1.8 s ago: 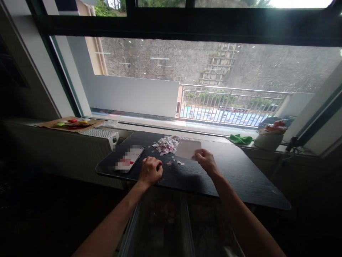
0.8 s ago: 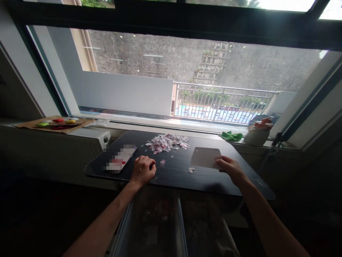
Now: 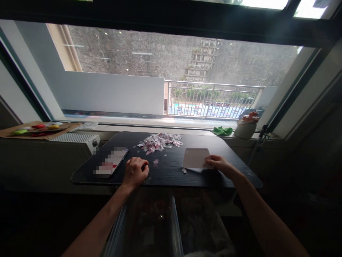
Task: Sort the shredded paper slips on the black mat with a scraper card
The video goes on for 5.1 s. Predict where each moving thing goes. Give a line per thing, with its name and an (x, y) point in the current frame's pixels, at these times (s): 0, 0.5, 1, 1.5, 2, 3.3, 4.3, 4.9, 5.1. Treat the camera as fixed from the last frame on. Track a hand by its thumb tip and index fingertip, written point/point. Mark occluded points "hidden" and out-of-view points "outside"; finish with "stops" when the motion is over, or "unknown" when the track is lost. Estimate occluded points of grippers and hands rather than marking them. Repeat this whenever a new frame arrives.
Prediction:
white plastic scraper card: (196, 158) (200, 170) (196, 158) (193, 162) (196, 168) (169, 158) (169, 168) (172, 162) (172, 161)
small clump of white paper slips: (184, 170) (191, 184) (191, 184) (191, 184) (191, 184) hidden hidden hidden hidden
pinkish paper slip: (156, 162) (156, 162) (156, 162) (156, 162) (156, 162) hidden (155, 180) stops
right hand: (204, 161)/(203, 161) (210, 170)/(207, 169) (204, 160)/(204, 159) (202, 164)/(201, 164) (205, 169)/(204, 168) (179, 159)/(177, 158) (178, 168)/(176, 167) (180, 164)/(178, 163) (181, 163)/(179, 162)

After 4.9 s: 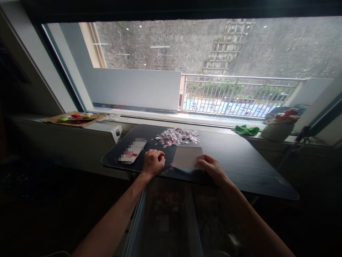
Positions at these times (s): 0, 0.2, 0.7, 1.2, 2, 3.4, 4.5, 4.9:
white plastic scraper card: (189, 158) (189, 156) (186, 163) (191, 154) (186, 161) (202, 145) (191, 157) (187, 164)
right hand: (197, 160)/(196, 159) (198, 160)/(196, 159) (196, 163)/(193, 162) (199, 160)/(197, 159) (196, 165)/(194, 165) (208, 152)/(208, 151) (200, 163)/(199, 163) (198, 168)/(196, 168)

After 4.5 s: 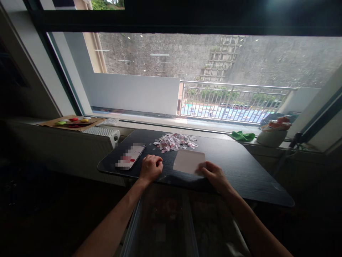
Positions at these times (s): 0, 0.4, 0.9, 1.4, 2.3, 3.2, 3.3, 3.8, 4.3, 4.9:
white plastic scraper card: (189, 162) (185, 170) (187, 159) (177, 145) (191, 155) (191, 154) (190, 155) (186, 157) (184, 156) (187, 159)
right hand: (198, 169)/(197, 169) (196, 174)/(194, 174) (196, 164)/(195, 164) (185, 149)/(181, 147) (201, 161)/(198, 160) (199, 160)/(198, 159) (197, 161)/(196, 160) (194, 161)/(192, 160) (194, 162)/(192, 160) (197, 163)/(195, 163)

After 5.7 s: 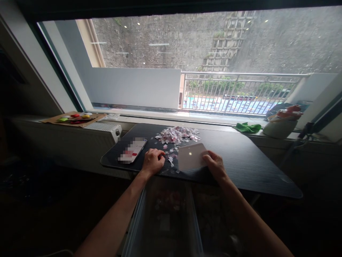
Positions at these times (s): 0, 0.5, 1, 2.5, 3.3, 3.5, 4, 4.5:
white plastic scraper card: (192, 157) (187, 157) (185, 159) (190, 152) (194, 154) (193, 155) (195, 153) (217, 157)
white paper slip: hidden hidden hidden (178, 167) (178, 167) (182, 170) (201, 173) (201, 173)
right hand: (203, 156)/(200, 156) (197, 157)/(194, 157) (197, 158)/(193, 158) (199, 155)/(198, 157) (206, 156)/(203, 157) (205, 157)/(204, 159) (206, 156)/(204, 157) (227, 161)/(225, 157)

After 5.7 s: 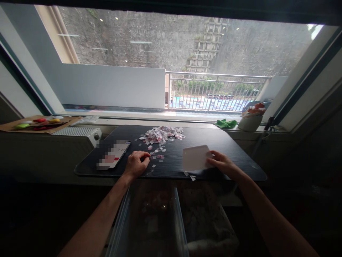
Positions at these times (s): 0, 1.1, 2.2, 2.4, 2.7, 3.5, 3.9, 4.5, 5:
white plastic scraper card: (196, 158) (194, 156) (142, 149) (143, 154) (141, 157) (145, 158) (149, 152) (147, 156) (146, 165)
left hand: (147, 158)/(150, 158) (147, 158)/(150, 158) (135, 153)/(133, 151) (134, 156)/(133, 154) (131, 157)/(130, 156) (138, 157)/(137, 156) (142, 157)/(142, 154) (139, 158)/(138, 156) (137, 167)/(137, 165)
right hand: (205, 160)/(205, 155) (203, 159)/(203, 155) (186, 150)/(185, 148) stops

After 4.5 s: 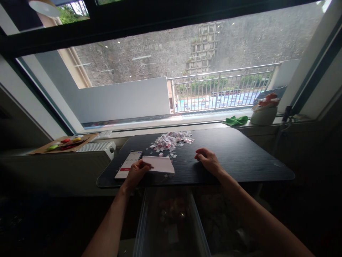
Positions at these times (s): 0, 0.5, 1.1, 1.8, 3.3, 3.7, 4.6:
white plastic scraper card: (159, 164) (159, 173) (153, 182) (148, 182) (158, 178) (156, 178) (183, 158)
left hand: (151, 166)/(151, 165) (151, 176)/(150, 174) (141, 187)/(142, 181) (137, 191)/(137, 185) (150, 185)/(150, 182) (147, 184)/(148, 181) (163, 163)/(164, 162)
right hand: (198, 154)/(196, 153) (198, 155)/(195, 153) (198, 155)/(195, 153) (198, 155)/(195, 153) (198, 155)/(195, 153) (198, 155)/(195, 153) (192, 157)/(190, 154)

